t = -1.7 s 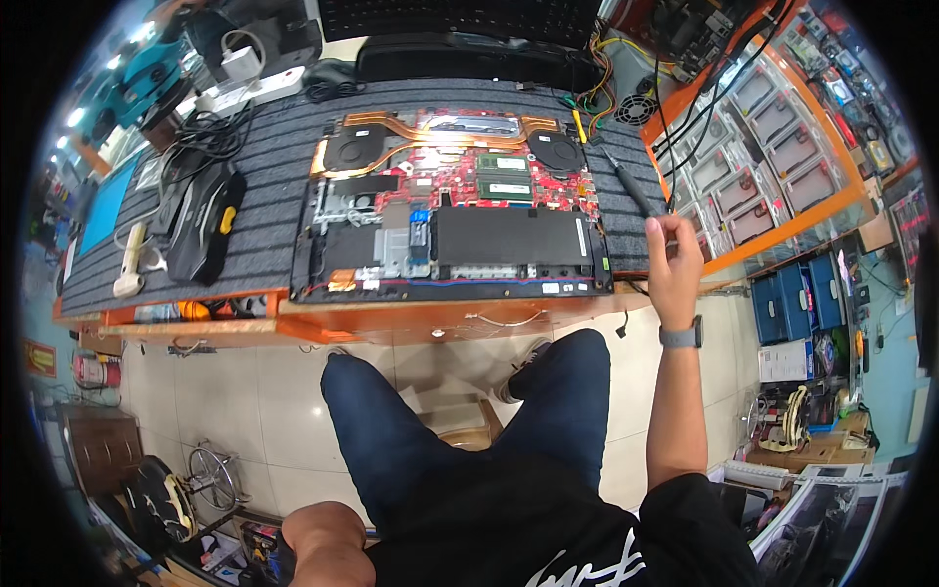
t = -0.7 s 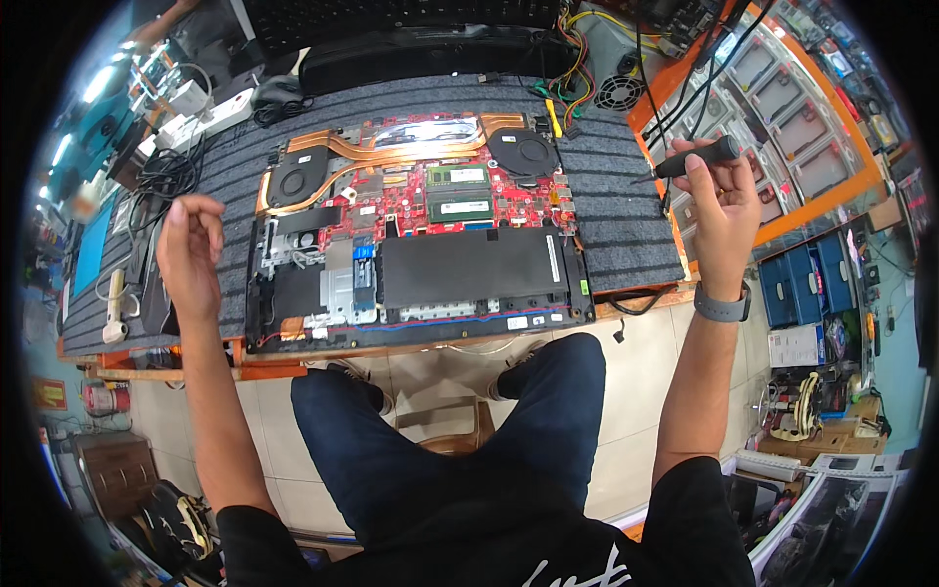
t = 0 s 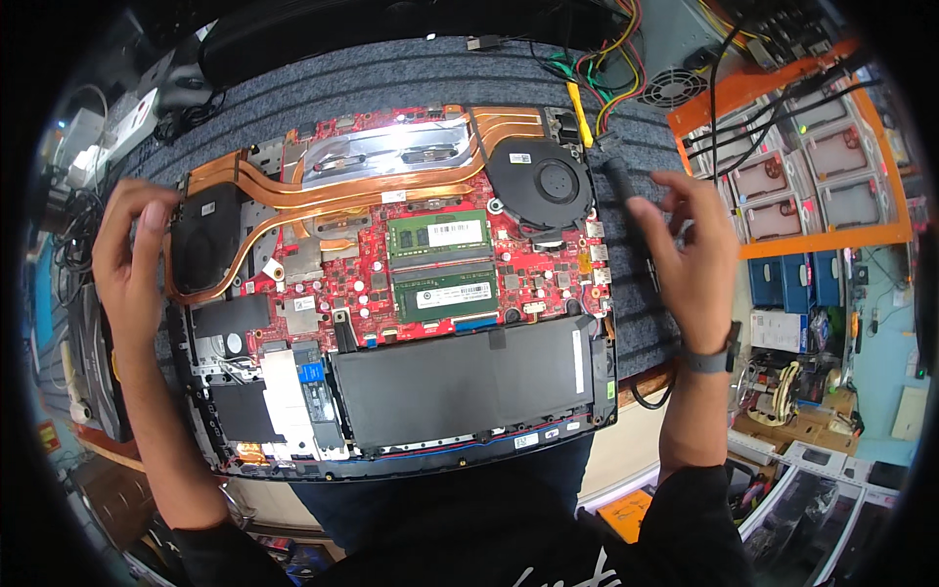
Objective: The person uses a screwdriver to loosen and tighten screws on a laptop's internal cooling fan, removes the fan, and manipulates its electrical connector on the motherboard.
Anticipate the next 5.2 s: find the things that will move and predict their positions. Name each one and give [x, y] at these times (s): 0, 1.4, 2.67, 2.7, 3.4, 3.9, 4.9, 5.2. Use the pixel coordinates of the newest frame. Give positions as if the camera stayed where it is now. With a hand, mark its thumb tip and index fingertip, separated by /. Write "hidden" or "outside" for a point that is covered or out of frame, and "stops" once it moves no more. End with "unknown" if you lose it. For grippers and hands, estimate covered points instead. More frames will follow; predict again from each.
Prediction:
left hand: [156, 208]/[166, 208] [142, 160]/[194, 145] [500, 338]/[506, 322] [497, 339]/[504, 323] [467, 276]/[470, 245] [136, 163]/[149, 155] [144, 162]/[159, 153] [144, 162]/[159, 155]
right hand: [637, 204]/[658, 185] [554, 301]/[559, 266] [652, 276]/[659, 270] [652, 277]/[659, 270] [617, 309]/[616, 283] [588, 317]/[565, 292] [587, 316]/[573, 297] [577, 312]/[558, 301]

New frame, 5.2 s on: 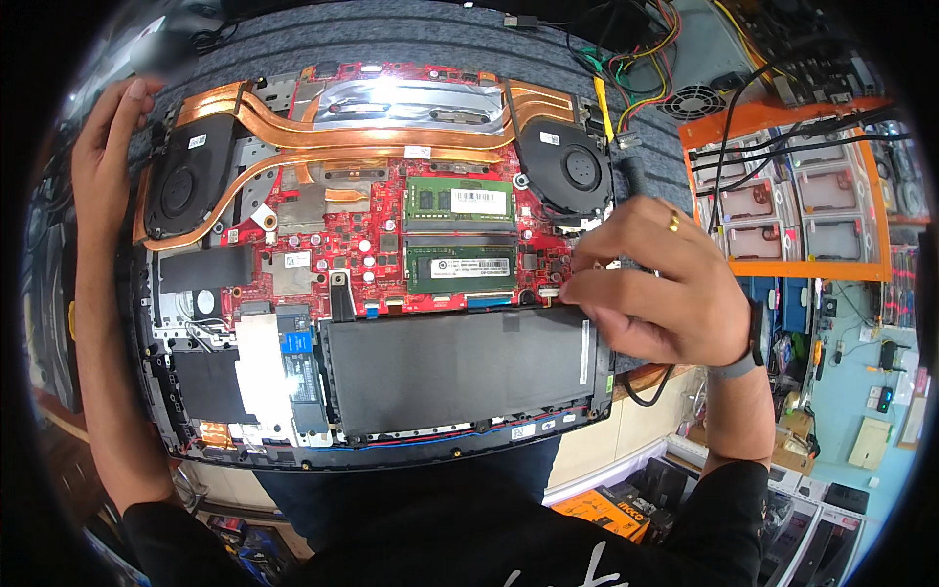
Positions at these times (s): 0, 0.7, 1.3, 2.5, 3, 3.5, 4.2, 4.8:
left hand: [136, 94]/[152, 90] [140, 95]/[156, 88] [149, 89]/[168, 77] stops
right hand: [590, 305]/[577, 291] [568, 297]/[568, 284] [591, 304]/[580, 284] [583, 285]/[582, 266] [587, 296]/[556, 286] [571, 295]/[553, 285] [581, 294]/[560, 283] [582, 302]/[567, 282]

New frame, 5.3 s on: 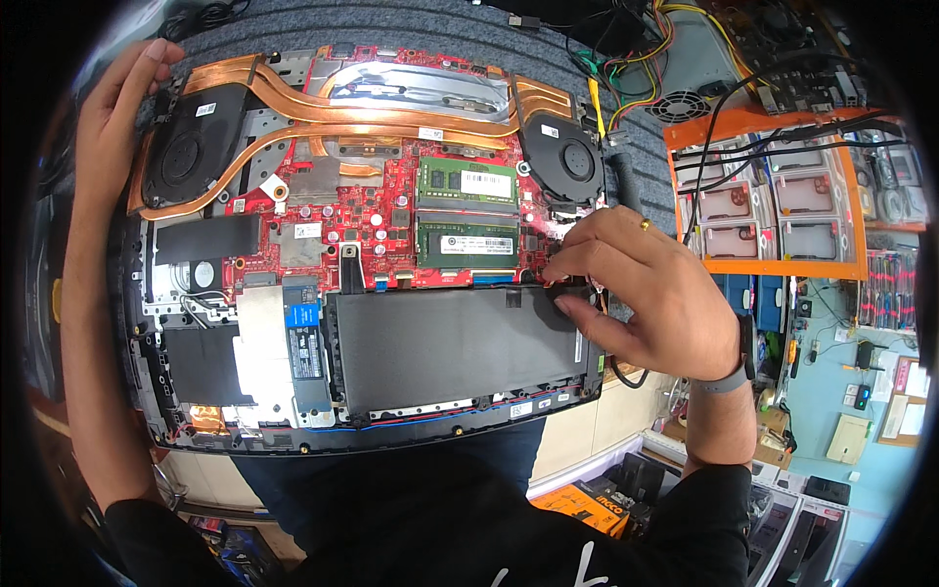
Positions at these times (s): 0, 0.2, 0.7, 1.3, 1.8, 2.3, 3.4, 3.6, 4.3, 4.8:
left hand: [151, 61]/[170, 55] [153, 61]/[171, 54] [159, 54]/[173, 64] [152, 60]/[167, 67] [151, 130]/[176, 108] [139, 165]/[170, 144] [110, 166]/[135, 158] [128, 175]/[168, 135] [79, 176]/[91, 198] [79, 179]/[90, 198]
right hand: [579, 294]/[557, 267] [573, 293]/[563, 273] [580, 276]/[564, 246] [634, 206]/[651, 164] [605, 183]/[595, 146] [657, 174]/[646, 209] [662, 173]/[647, 200] [659, 174]/[644, 200] [637, 172]/[608, 162] [648, 168]/[627, 203]

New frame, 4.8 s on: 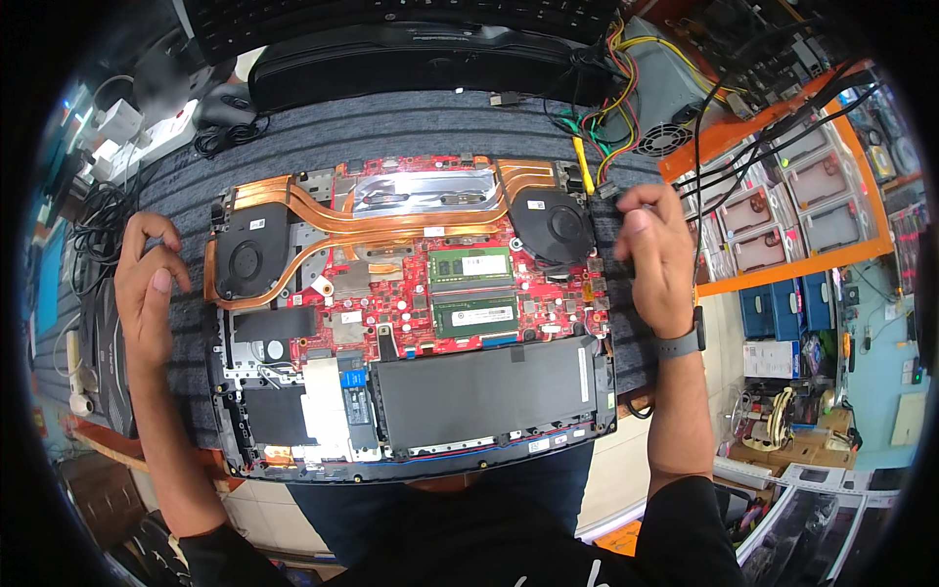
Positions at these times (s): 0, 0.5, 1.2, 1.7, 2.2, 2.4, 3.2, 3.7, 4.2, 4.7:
black-handled screwdriver: [619, 214] [619, 214] [619, 214] [619, 214] [619, 214] [619, 214] [652, 190] [615, 155] [645, 187] [631, 122]
open laptop with red motherboard: [412, 308] [412, 308] [412, 308] [412, 308] [412, 308] [403, 302] [368, 312] stops
left hand: [164, 274]/[170, 285] [166, 272]/[171, 284] [162, 273]/[168, 284] [160, 272]/[167, 282] [179, 292]/[176, 269] [197, 320]/[197, 282] [207, 185]/[213, 166] [184, 198]/[196, 181] [171, 216]/[192, 205] [170, 216]/[192, 207]
right hand: [632, 216]/[625, 249] [602, 228]/[586, 220] [616, 219]/[595, 218] [649, 213]/[639, 249] [600, 287]/[601, 243] [590, 282]/[593, 236] [649, 170]/[667, 106] [590, 174]/[634, 97] [609, 197]/[706, 121] [589, 140]/[685, 44]

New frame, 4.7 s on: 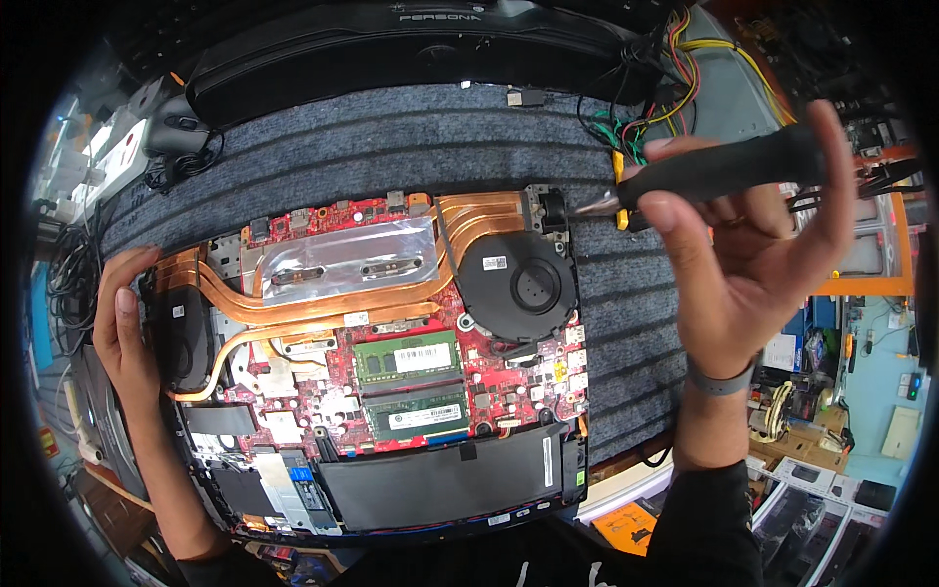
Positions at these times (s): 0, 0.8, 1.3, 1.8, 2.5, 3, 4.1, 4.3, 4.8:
black-handled screwdriver: [704, 173] [676, 212] [650, 223] [645, 180] [640, 214] [641, 207] [240, 337] [522, 344] [516, 315]
left hand: [123, 287]/[148, 260] [122, 290]/[146, 262] [137, 277]/[159, 257] [148, 261]/[168, 249] [152, 264]/[169, 245] [153, 263]/[168, 246] [189, 321]/[187, 297] [142, 272]/[139, 236] [140, 261]/[140, 231]
right hand: [647, 199]/[802, 88] [614, 238]/[755, 145] [622, 164]/[690, 183] [655, 186]/[657, 152] [629, 163]/[676, 168] [655, 211]/[644, 176] [359, 323]/[281, 223] [553, 334]/[557, 285] [536, 306]/[550, 259]

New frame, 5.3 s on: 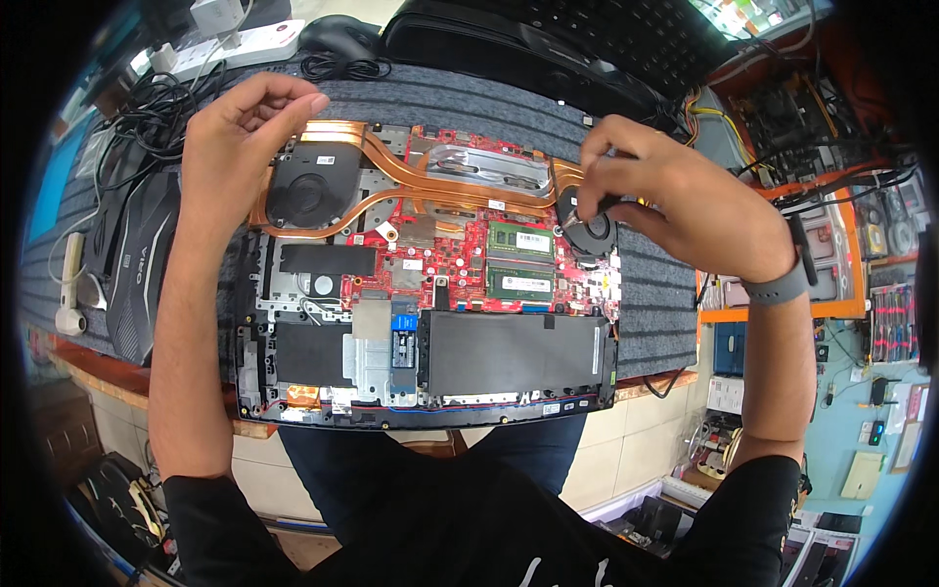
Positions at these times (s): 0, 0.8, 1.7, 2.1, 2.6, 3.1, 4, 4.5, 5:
black-handled screwdriver: [602, 204] [591, 208] [616, 210] [628, 202] [641, 217] [706, 217] [681, 265] [685, 277] [685, 277]
left hand: [315, 102]/[312, 95] [233, 92]/[231, 86] [231, 80]/[227, 78] [237, 100]/[235, 93] [239, 66]/[237, 59] [498, 188]/[497, 159] [235, 106]/[236, 102] [235, 69]/[240, 57] [309, 118]/[314, 106]
right hand: [593, 200]/[598, 185] [620, 190]/[627, 180] [618, 196]/[625, 182] [619, 190]/[626, 175] [619, 207]/[614, 177] [635, 200]/[634, 172] [678, 266]/[681, 254] [676, 269]/[682, 255] [605, 240]/[597, 209]

